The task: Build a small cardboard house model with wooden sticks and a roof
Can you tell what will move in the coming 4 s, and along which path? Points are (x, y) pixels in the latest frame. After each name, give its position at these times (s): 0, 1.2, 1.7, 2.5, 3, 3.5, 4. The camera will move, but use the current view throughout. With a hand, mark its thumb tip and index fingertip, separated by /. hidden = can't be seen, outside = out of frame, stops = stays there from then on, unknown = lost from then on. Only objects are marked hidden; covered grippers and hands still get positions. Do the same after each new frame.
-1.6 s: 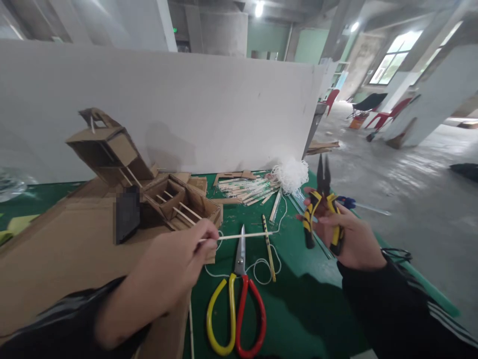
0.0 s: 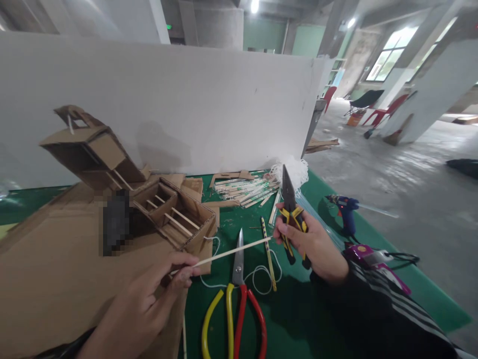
yellow and black pliers: (292, 213) (290, 203) (265, 235) (268, 238) stops
thin wooden stick: (223, 255) (176, 297) (183, 272) (115, 207) (86, 180) (80, 169) (97, 158)
cardboard house section with pointed end and sticks: (91, 152) (91, 152) (91, 152) (91, 152) (92, 148) (95, 144) (115, 159)
left hand: (188, 277)/(193, 266) (156, 269)/(160, 276) (178, 268)/(190, 267) unknown
right hand: (280, 222)/(278, 207) (291, 218)/(288, 209) (273, 239)/(269, 227) (284, 224)/(284, 228) (288, 214)/(289, 215) (291, 213)/(288, 213) (286, 211)/(285, 213)

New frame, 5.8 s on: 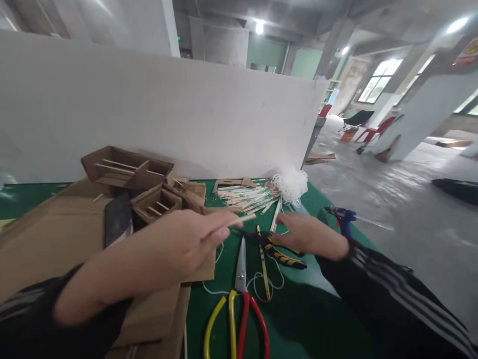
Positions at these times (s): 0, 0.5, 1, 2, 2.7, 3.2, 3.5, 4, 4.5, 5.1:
yellow and black pliers: (272, 246) (278, 239) (300, 220) (266, 228) (275, 244) (275, 252) (274, 254) (271, 248) (284, 272) (283, 273)
thin wooden stick: (228, 225) (247, 244) (245, 235) (247, 229) (264, 248) (267, 254) (267, 255) (262, 249) hidden hidden
left hand: (224, 230)/(237, 226) (250, 246)/(261, 239) (252, 236)/(261, 233) (251, 238)/(259, 231) (257, 265)/(272, 258) (260, 265)/(269, 263) (257, 264)/(268, 262) (254, 258)/(263, 249) (254, 289)/(271, 290) (255, 286)/(272, 286)
right hand: (272, 235)/(274, 229) (281, 247)/(279, 240) (302, 248)/(284, 229) (277, 252)/(264, 205) (283, 248)/(281, 216) (279, 262)/(276, 227) (275, 260)/(271, 233) (274, 264)/(265, 227) (275, 263)/(278, 238) (278, 261)/(277, 240)

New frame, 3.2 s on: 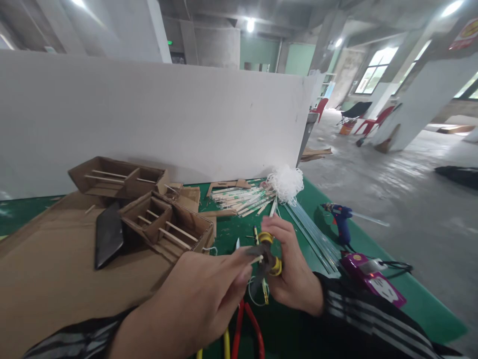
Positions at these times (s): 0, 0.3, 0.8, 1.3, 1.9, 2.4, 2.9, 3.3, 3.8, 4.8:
yellow and black pliers: (267, 255) (266, 258) (263, 251) (276, 276) stops
left hand: (244, 274)/(255, 271) (242, 274)/(254, 270) (239, 266)/(250, 256) (240, 299)/(257, 299) (241, 296)/(259, 295) (241, 301)/(263, 294) (241, 302)/(263, 293) (239, 303)/(261, 299) (239, 300)/(262, 297) (234, 300)/(260, 300)
right hand: (269, 267)/(261, 232) (265, 265)/(257, 239) (265, 269)/(252, 232) (265, 268)/(265, 244) (268, 267)/(263, 246) (266, 273)/(265, 249) (264, 272)/(265, 250) (266, 271)/(264, 251) (267, 271)/(264, 251) (268, 280)/(265, 259)

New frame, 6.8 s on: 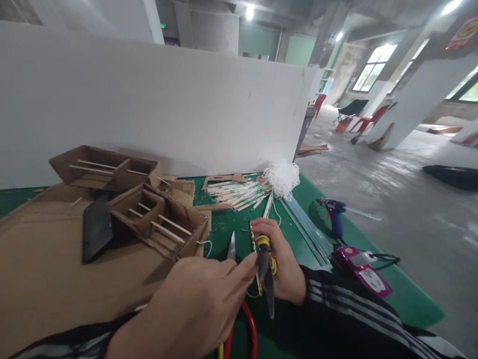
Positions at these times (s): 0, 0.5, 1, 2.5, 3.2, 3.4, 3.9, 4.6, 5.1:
yellow and black pliers: (264, 262) (267, 264) (269, 269) (261, 253) (263, 244) (253, 251) (252, 246) (253, 247) (263, 225)
thin wooden stick: hidden hidden hidden (253, 255) (223, 230) (218, 221) (218, 222) (216, 224) (209, 226)
right hand: (258, 263)/(250, 235) (259, 262)/(254, 240) (261, 267)/(258, 249) (259, 258)/(250, 233) (265, 261)/(252, 247) (261, 268)/(244, 253) (261, 266)/(250, 260) (264, 266)/(252, 257) (276, 239)/(269, 234)

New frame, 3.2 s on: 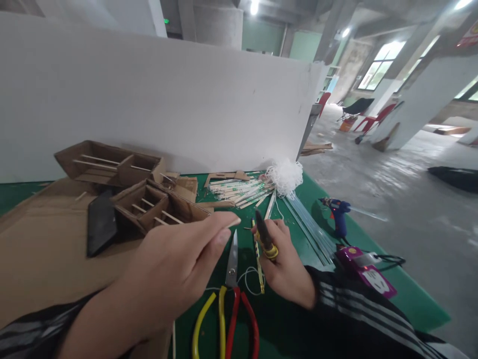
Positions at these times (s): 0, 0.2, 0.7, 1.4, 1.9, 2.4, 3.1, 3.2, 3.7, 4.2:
yellow and black pliers: (267, 241) (256, 248) (255, 244) (256, 245) (266, 223) (270, 224) (277, 227) stops
thin wooden stick: (228, 226) (223, 218) (222, 219) (220, 220) (213, 222) (207, 225) (177, 214) (178, 219) (114, 198) (122, 211)
cardboard house section with divider, sticks and string: (158, 209) (158, 209) (158, 209) (158, 209) (158, 209) (158, 209) (158, 209) (158, 209) (158, 209) (164, 220)
yellow and black patterned pencil: (258, 257) (258, 257) (258, 257) (258, 257) (258, 257) (258, 257) (258, 257) (256, 264) (255, 268) (254, 271)
left hand: (224, 234)/(235, 224) (219, 227)/(233, 210) (221, 224)/(236, 208) (225, 225)/(237, 210) (215, 225)/(229, 210) (213, 223)/(222, 215) (200, 211)/(205, 207) (203, 210)/(209, 212) (133, 183)/(130, 177) (143, 192)/(136, 194)
right hand: (268, 258)/(255, 244) (265, 266)/(248, 250) (264, 264)/(253, 257) (266, 264)/(255, 255) (279, 237)/(272, 232) (276, 231)/(277, 225) (254, 242)/(263, 243) (253, 246)/(259, 248) (251, 241)/(258, 250) (250, 239)/(257, 249)

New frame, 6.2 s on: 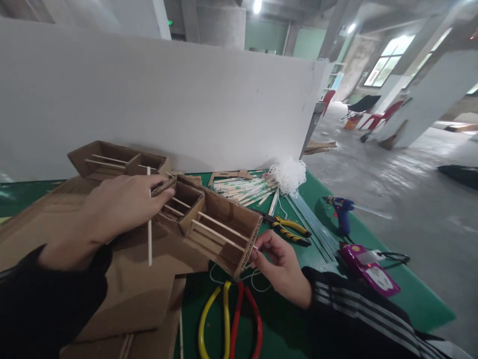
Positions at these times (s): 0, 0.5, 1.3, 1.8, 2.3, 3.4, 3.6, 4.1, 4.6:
thin wooden stick: (149, 216) (160, 224) (161, 224) (160, 225) (161, 225) (204, 274) (219, 263) (213, 233) (210, 235)
cardboard house section with divider, sticks and string: (207, 221) (215, 229) (215, 230) (215, 230) (213, 230) (194, 216) (196, 215) (202, 219) (201, 223)
yellow and black patterned pencil: hidden hidden hidden hidden hidden (263, 255) (263, 240) (346, 226) (298, 255)
left hand: (174, 189)/(163, 184) (185, 201)/(179, 194) (187, 202)/(181, 195) (187, 202)/(180, 195) (187, 202)/(181, 195) (230, 230)/(226, 228) (237, 248)/(228, 235) (233, 257)/(231, 235) (231, 258)/(230, 244)
right hand: (252, 251)/(256, 254) (257, 252)/(260, 253) (259, 251)/(260, 255) (256, 256)/(259, 254) (261, 259)/(264, 245) (254, 242)/(258, 246) (256, 231)/(261, 237) (292, 219)/(290, 222) (276, 235)/(260, 256)

